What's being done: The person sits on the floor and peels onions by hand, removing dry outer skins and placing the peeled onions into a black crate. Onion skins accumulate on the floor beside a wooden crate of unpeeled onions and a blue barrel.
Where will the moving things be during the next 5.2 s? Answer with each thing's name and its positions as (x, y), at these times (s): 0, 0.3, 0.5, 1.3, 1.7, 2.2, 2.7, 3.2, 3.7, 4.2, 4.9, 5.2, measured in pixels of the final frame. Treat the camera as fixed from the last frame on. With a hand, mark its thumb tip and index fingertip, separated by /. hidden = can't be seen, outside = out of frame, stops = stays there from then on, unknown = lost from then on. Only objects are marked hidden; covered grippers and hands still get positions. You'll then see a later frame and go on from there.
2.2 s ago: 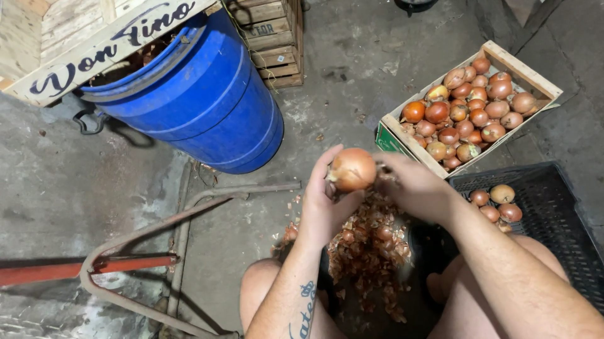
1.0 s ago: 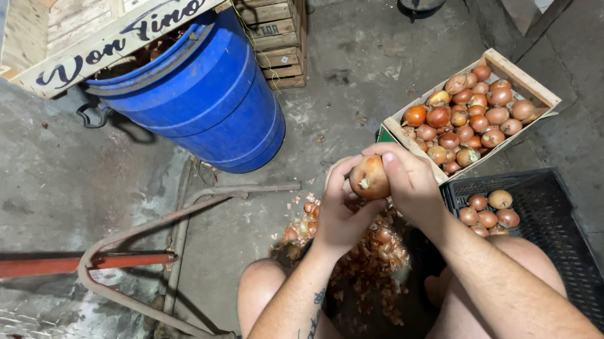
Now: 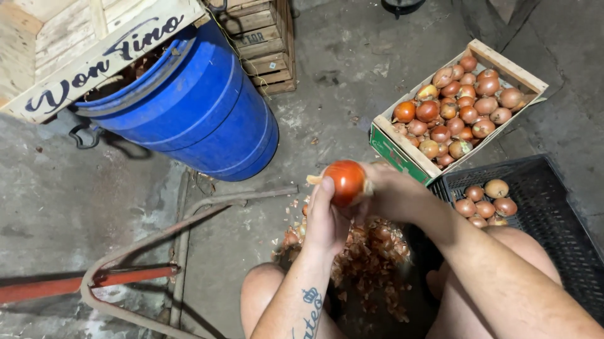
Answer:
large glossy red-orange onion: (344, 183) (345, 189) (352, 183) (356, 182) (352, 178) (349, 179) (362, 174) (406, 122) hidden hidden hidden hidden
left hand: (327, 173)/(342, 175) (321, 169)/(347, 171) (323, 169)/(355, 171) (377, 202)/(347, 158) (373, 198)/(342, 156) (349, 180)/(341, 158) (338, 177)/(347, 177) (335, 182)/(326, 160) (300, 178)/(298, 162) (237, 219)/(236, 214) (250, 220)/(250, 215) (255, 214)/(248, 208)
right hand: (359, 196)/(352, 178) (331, 210)/(332, 158) (342, 208)/(344, 161) (368, 168)/(351, 156) (365, 162)/(365, 164) (361, 184)/(356, 153) (374, 154)/(351, 149) (426, 109)/(396, 121) (358, 229)/(342, 183) (523, 248)/(523, 239) (463, 258)/(471, 233) (477, 262)/(489, 252)

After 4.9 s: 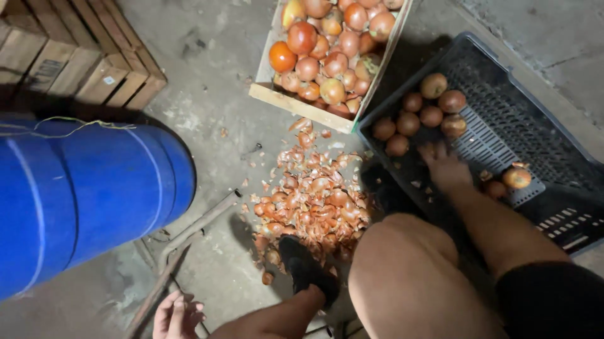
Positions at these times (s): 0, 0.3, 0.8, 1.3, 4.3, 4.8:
golden onion with a yellow streak: (446, 170) (444, 170) (407, 210) outside outside outside
left hand: (180, 304)/(179, 295) (167, 315)/(161, 307) outside outside outside outside
right hand: (427, 182)/(426, 150) (441, 185)/(450, 164) (400, 161)/(369, 178) (204, 274)/(186, 274) outside/(189, 277) (231, 323)/(206, 259)

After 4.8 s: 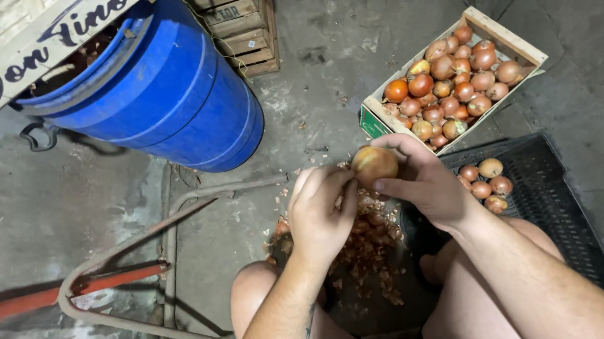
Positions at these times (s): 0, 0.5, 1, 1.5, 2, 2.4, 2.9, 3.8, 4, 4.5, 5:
golden onion with a yellow streak: (375, 167) (367, 177) (367, 178) (376, 167) (369, 182) (377, 176) (371, 194) (501, 87) (530, 98) hidden hidden
left hand: (352, 179)/(352, 175) (337, 181)/(339, 183) (341, 190)/(340, 192) (350, 200)/(344, 195) (343, 195)/(344, 186) (343, 193)/(338, 179) (346, 190)/(351, 184) (330, 189)/(333, 166) (337, 192)/(342, 173) (346, 187)/(350, 179) (343, 191)/(344, 185)
right hand: (372, 188)/(370, 144) (365, 207)/(359, 152) (359, 205)/(358, 151) (379, 189)/(373, 135) (382, 202)/(365, 153) (394, 167)/(359, 160) (389, 168)/(358, 178) (494, 105)/(518, 69) (543, 87)/(551, 77) outside (486, 200)/(499, 185)

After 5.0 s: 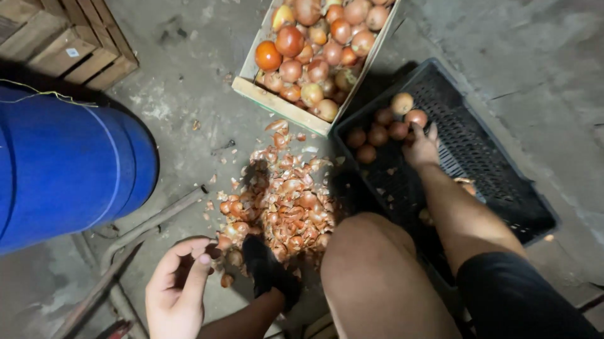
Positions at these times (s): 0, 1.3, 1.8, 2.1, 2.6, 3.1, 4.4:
smooth copper-brown onion: (415, 120) (411, 164) (288, 301) outside outside (162, 336) outside
brown onion with rough skin: hidden (411, 187) (351, 272) outside outside outside outside
left hand: (205, 255)/(207, 244) (262, 259)/(268, 246) outside outside outside outside outside
right hand: (404, 144)/(413, 121) (408, 168)/(406, 169) (295, 223)/(323, 251) outside/(152, 283) (204, 323)/(160, 260) (204, 330)/(165, 259) (216, 323)/(189, 270)

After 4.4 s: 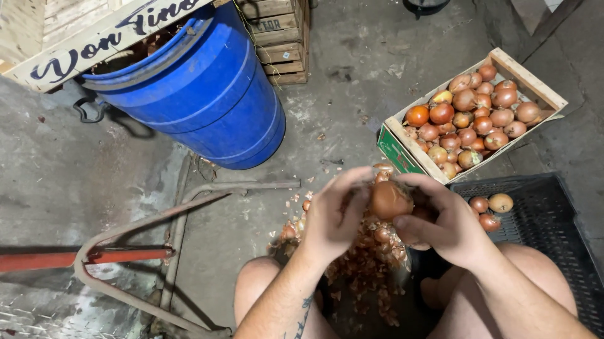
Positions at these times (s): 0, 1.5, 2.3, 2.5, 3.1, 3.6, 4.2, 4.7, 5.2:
smooth copper-brown onion: (390, 200) (399, 198) (397, 193) (396, 194) (390, 199) (395, 201) (397, 203) (403, 202) (402, 201)
left hand: (361, 191)/(372, 171) (385, 213)/(381, 209) (378, 202)/(374, 201) (376, 205)/(374, 206) (361, 193)/(366, 199) (355, 189)/(362, 197) (385, 208)/(381, 188) (386, 213)/(386, 196) (387, 209)/(384, 202)
right hand: (396, 222)/(392, 183) (407, 207)/(393, 178) (391, 222)/(401, 176) (392, 219)/(397, 176) (384, 232)/(387, 177) (383, 225)/(392, 173) (388, 231)/(403, 181) stops

